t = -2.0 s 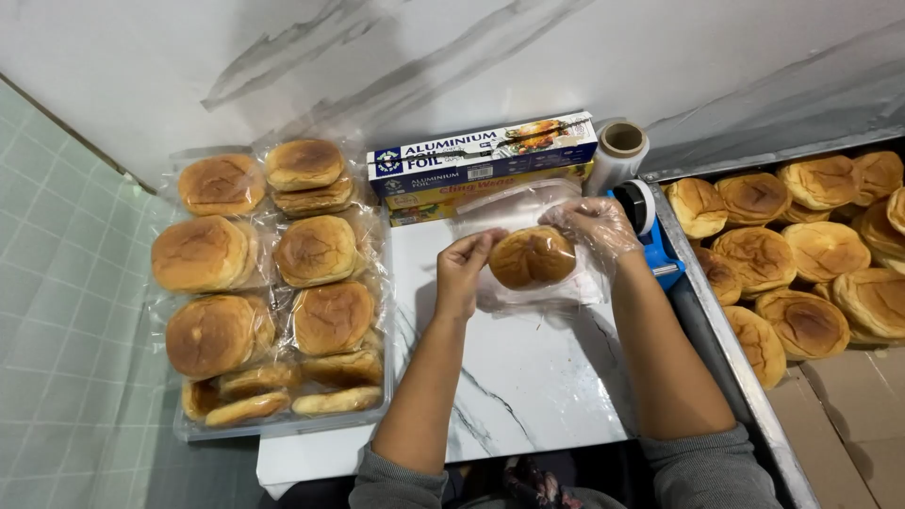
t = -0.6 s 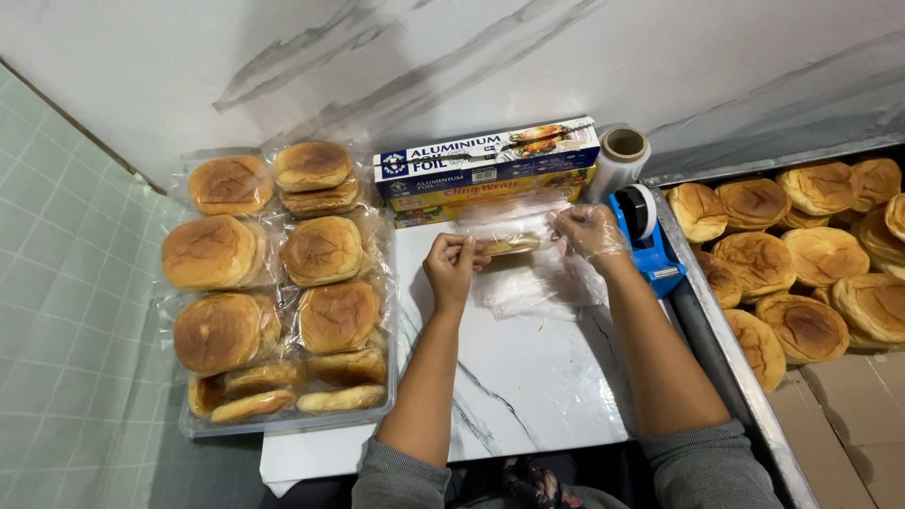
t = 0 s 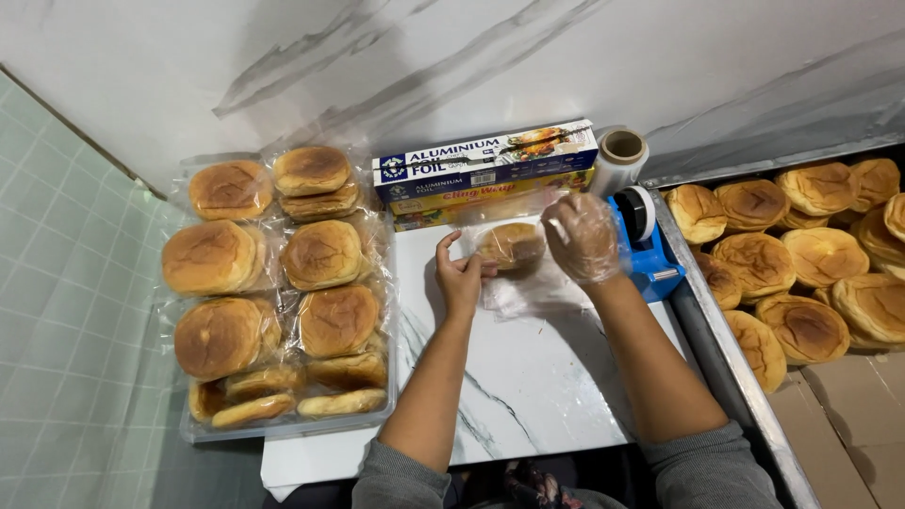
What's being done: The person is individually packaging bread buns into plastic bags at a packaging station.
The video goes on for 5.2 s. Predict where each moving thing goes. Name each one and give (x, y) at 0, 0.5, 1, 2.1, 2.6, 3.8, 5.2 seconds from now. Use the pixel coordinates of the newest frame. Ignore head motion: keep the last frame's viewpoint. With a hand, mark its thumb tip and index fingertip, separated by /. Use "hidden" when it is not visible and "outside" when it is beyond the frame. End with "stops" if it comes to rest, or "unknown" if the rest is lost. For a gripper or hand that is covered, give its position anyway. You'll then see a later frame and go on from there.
bread bun in clear plastic bag: (511, 249) (508, 246) (495, 245) (483, 245) (466, 240) (438, 238) (321, 239)
left hand: (478, 256)/(460, 233) (475, 252)/(457, 231) (494, 244)/(477, 222) (462, 234)/(455, 221) (439, 236)/(434, 235) (412, 251)/(370, 244) (317, 256)/(320, 219)
right hand: (543, 220)/(547, 221) (511, 261)/(501, 242) (504, 250)/(504, 229) (518, 273)/(513, 238) (525, 246)/(524, 228) (538, 227)/(538, 226) (539, 229)/(538, 227)

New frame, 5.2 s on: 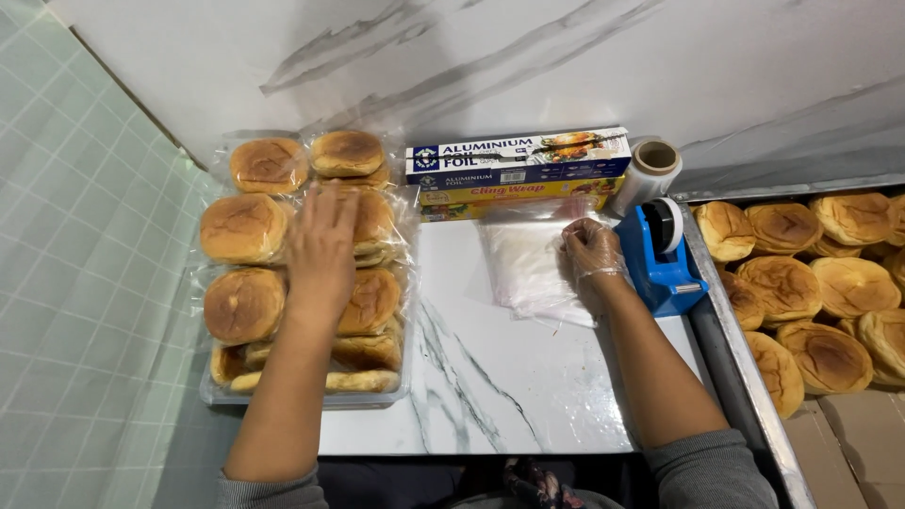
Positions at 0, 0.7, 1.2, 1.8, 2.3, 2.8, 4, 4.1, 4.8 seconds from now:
clear plastic bag: hidden hidden (549, 266) (550, 231) (544, 239) (549, 235) (545, 238) stops
left hand: (350, 238)/(356, 202) (402, 247)/(383, 195) (537, 296)/(521, 226) (550, 294)/(496, 225) (512, 248)/(513, 223) (527, 257)/(519, 229) (523, 251)/(514, 248) stops
right hand: (565, 234)/(564, 232) (561, 263)/(554, 243) (547, 281)/(546, 251) (595, 209)/(599, 206) (545, 256)/(545, 251) (583, 228)/(595, 216) (569, 231)/(565, 225) (559, 250)/(562, 237) (562, 247)/(567, 239)

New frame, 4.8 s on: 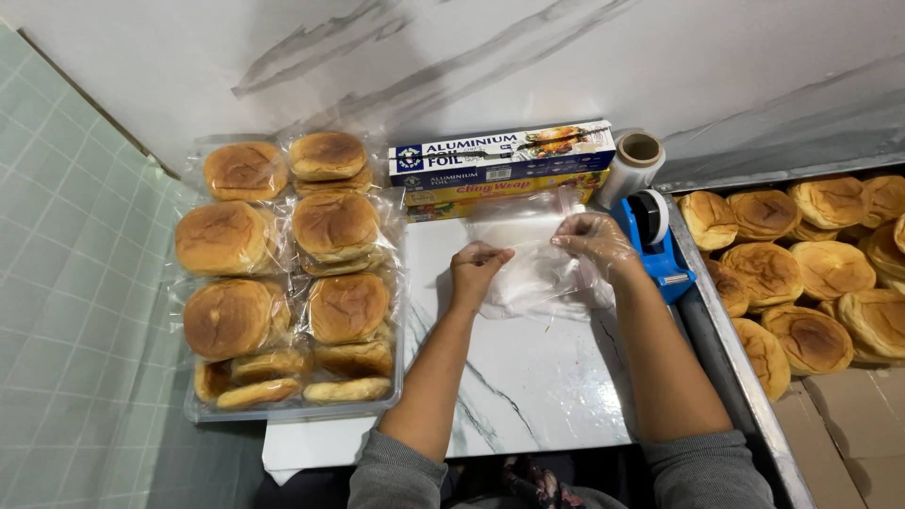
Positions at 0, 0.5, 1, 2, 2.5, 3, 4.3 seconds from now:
clear plastic bag: (532, 240) (528, 240) (525, 254) (529, 253) (544, 285) (537, 299) (537, 252)
left hand: (514, 251)/(503, 251) (517, 251)/(505, 251) (520, 253)/(513, 237) (516, 252)/(508, 255) (446, 230)/(517, 227) (525, 259)/(517, 258) (519, 256)/(502, 232)
right hand: (549, 242)/(554, 234) (559, 229)/(550, 227) (546, 250)/(549, 243) (551, 228)/(543, 230) (564, 248)/(558, 238) (546, 267)/(541, 258) (573, 246)/(536, 232)

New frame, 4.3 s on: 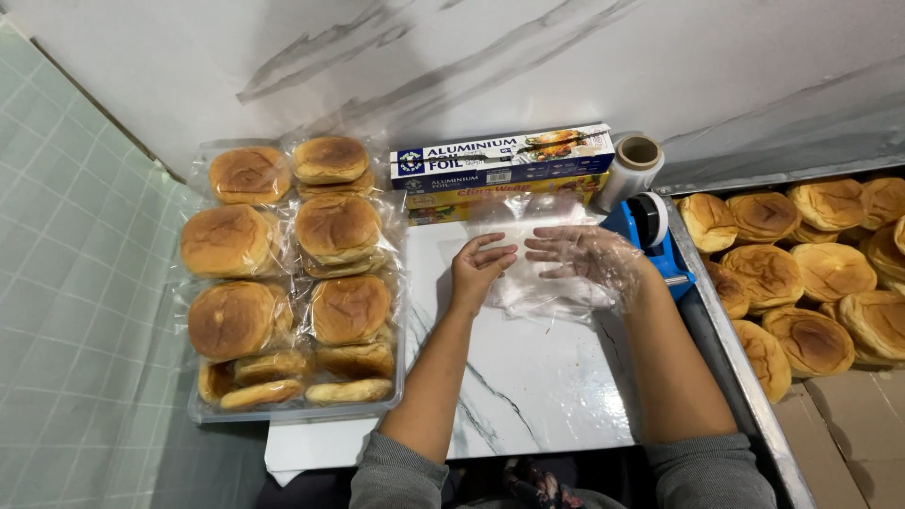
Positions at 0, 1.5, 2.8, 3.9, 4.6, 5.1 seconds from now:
clear plastic bag: (537, 254) (535, 244) (544, 253) (552, 272) (549, 277) (549, 263)
left hand: (519, 258)/(503, 235) (516, 255)/(503, 233) (527, 272)/(511, 229) (534, 288)/(516, 224) (499, 244)/(507, 231) (517, 256)/(518, 270)
right hand: (572, 249)/(536, 234) (561, 260)/(533, 220) (591, 257)/(543, 202) (545, 263)/(527, 243) (541, 274)/(518, 244) (553, 252)/(543, 203)

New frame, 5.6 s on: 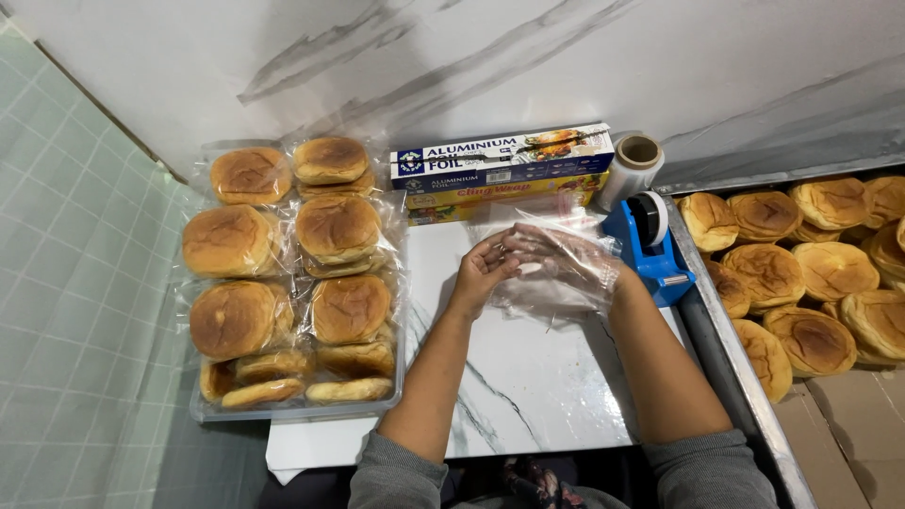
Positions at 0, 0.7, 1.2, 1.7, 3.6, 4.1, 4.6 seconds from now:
clear plastic bag: (549, 269) (550, 280) (548, 277) (523, 249) (523, 243) (528, 243) (522, 248)
golden bread bun: (878, 321) (878, 321) (878, 321) (878, 321) hidden (691, 140) (590, 209)
left hand: (521, 261)/(513, 231) (491, 238)/(518, 231) (502, 249)/(505, 227) (468, 237)/(478, 218) stops
right hand: (544, 258)/(517, 224) (545, 274)/(535, 259) (537, 257)/(499, 232) (607, 204)/(593, 178) unknown

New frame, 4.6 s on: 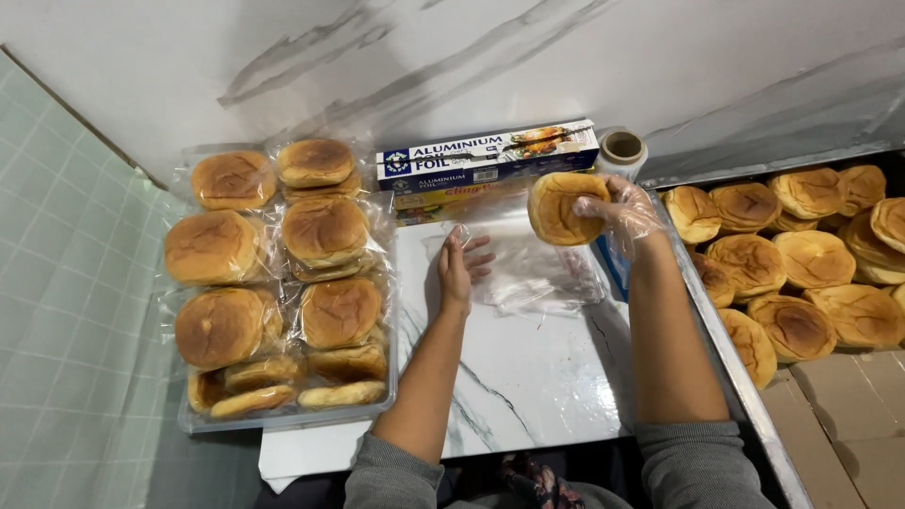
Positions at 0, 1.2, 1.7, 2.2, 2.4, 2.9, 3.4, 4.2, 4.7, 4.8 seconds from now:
clear plastic bag: (506, 247) (512, 238) (510, 232) (497, 217) (494, 217) (493, 217) (520, 252) (507, 243) (509, 238) (507, 235)
golden bread bun: (570, 208) (507, 231) (502, 233) (469, 223) (465, 225) (475, 229) (522, 261) (504, 261) (506, 255) (505, 251)
left hand: (448, 236)/(458, 225) (507, 264)/(464, 215) (500, 254)/(479, 223) (474, 235)/(459, 226) (469, 237)/(457, 228) (479, 240)/(466, 226) (487, 247)/(486, 225) (467, 234)/(467, 245) stops
right hand: (572, 205)/(582, 180) (522, 243)/(520, 219) (523, 244)/(520, 224) (549, 233)/(548, 219) (554, 219)/(556, 209) (526, 210)/(524, 205) (526, 218)/(527, 213) (535, 214)/(539, 204) (557, 210)/(555, 209) (551, 205)/(550, 206)

